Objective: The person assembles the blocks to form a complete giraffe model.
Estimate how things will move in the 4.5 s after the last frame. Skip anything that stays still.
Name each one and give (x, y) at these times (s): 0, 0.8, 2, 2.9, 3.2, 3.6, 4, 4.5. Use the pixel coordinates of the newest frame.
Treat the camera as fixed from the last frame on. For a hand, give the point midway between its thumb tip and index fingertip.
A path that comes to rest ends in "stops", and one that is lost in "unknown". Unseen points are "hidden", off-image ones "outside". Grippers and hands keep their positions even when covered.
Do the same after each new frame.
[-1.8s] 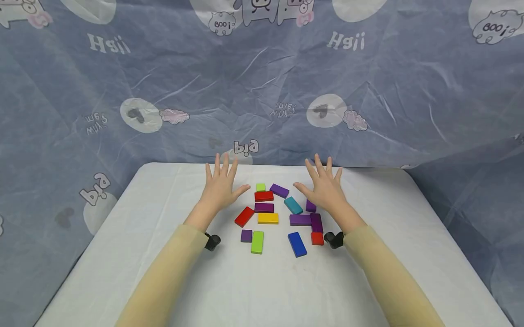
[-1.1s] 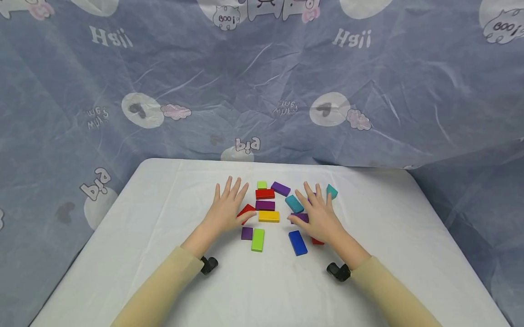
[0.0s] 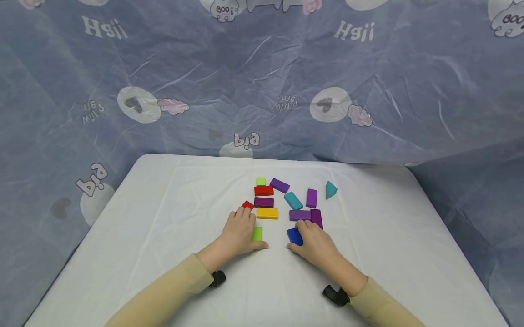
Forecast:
lime green rectangular block: (256, 236) (265, 243) (264, 242) (265, 243) (265, 247) stops
blue rectangular block: (296, 238) (294, 237) (265, 231) (265, 231) (265, 236) stops
yellow rectangular block: (267, 213) (267, 213) (267, 213) (267, 213) (268, 213) (269, 213) (284, 222) (290, 249)
left hand: (266, 234) (268, 246) (266, 243) (269, 239) (269, 244) stops
right hand: (297, 239) (297, 239) (273, 232) (277, 214) (276, 215) (278, 215) (294, 226) (300, 252)

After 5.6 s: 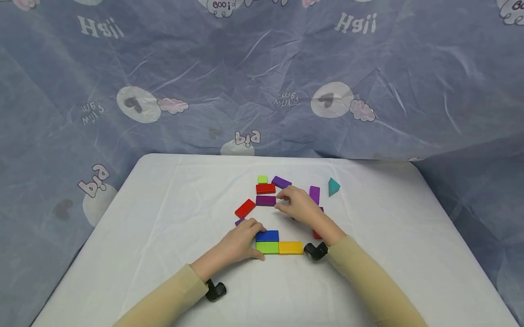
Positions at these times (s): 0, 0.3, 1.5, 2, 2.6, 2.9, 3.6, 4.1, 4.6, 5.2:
dark purple rectangular block: (266, 201) (266, 201) (293, 234) stops
red rectangular block: (266, 189) (266, 189) (266, 189) (266, 189) (266, 189) (266, 189) (266, 189) (266, 188) (267, 190) (255, 231)
left hand: (272, 246) (272, 246) (272, 246) (272, 246) (273, 245) (273, 245) (271, 213) (268, 189) (270, 192) (258, 237)
right hand: (282, 204) (276, 203) (306, 234) (299, 245) stops

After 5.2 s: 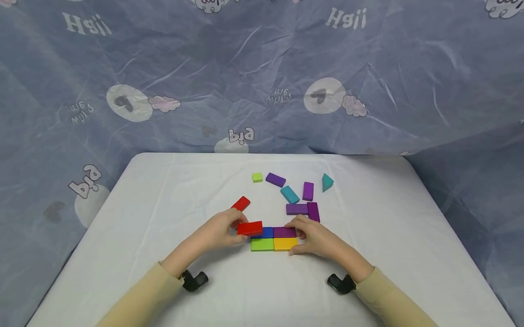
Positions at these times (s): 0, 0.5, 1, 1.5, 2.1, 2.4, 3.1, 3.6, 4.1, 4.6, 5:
red rectangular block: (250, 228) (250, 268) (253, 274) (255, 267) stops
small purple square block: (236, 221) (236, 221) (236, 221) (236, 221) (236, 221) (236, 221) (236, 222) (253, 278) (254, 288) stops
left hand: (252, 234) (251, 272) (260, 279) (260, 272) (261, 268) (251, 238) (243, 227) (259, 280) (259, 292) (261, 289) (261, 263)

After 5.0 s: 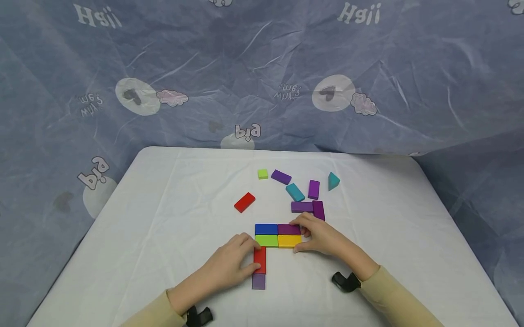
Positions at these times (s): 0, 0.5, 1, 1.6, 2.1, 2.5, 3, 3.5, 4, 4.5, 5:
violet rectangular block: (302, 207) (302, 207) (302, 207) (301, 208) (300, 225) (306, 266) (301, 263) stops
left hand: (265, 260) (264, 246) stops
right hand: (297, 238) (296, 238) (304, 216) (308, 211) (305, 230) (311, 271) (307, 270) (306, 269) (305, 270) (324, 232) (326, 229)

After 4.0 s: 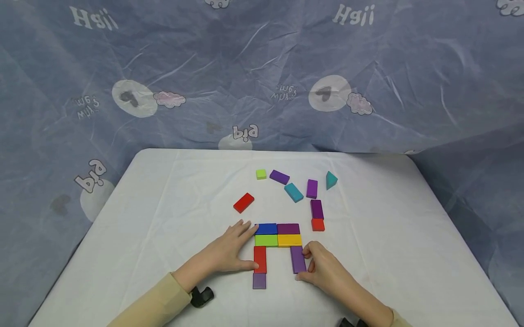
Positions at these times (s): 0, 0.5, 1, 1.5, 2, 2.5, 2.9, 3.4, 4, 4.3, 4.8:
small red square block: (318, 224) (318, 224) (318, 225) (315, 237) (304, 280) stops
dark purple rectangular block: (317, 209) (317, 209) (317, 209) (317, 209) (317, 209) (317, 209) (317, 209) (317, 209) (315, 213) (307, 224) (306, 225)
right hand: (305, 268) (323, 230) (324, 227) (321, 241) (308, 285) (307, 287) (308, 286) (322, 224) (320, 214) (313, 224) (310, 227)

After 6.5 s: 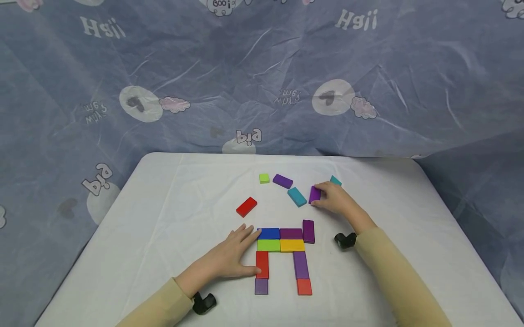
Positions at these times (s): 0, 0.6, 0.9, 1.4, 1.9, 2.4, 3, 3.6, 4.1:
bright purple rectangular block: (315, 194) (306, 207) (307, 209) stops
teal rectangular block: (297, 197) (297, 197) (297, 197) (297, 197) (297, 197) (294, 196) (310, 189) (307, 192) (306, 192)
right hand: (319, 195) (311, 206) (312, 207) (313, 209) (308, 198) (298, 197) (313, 188) stops

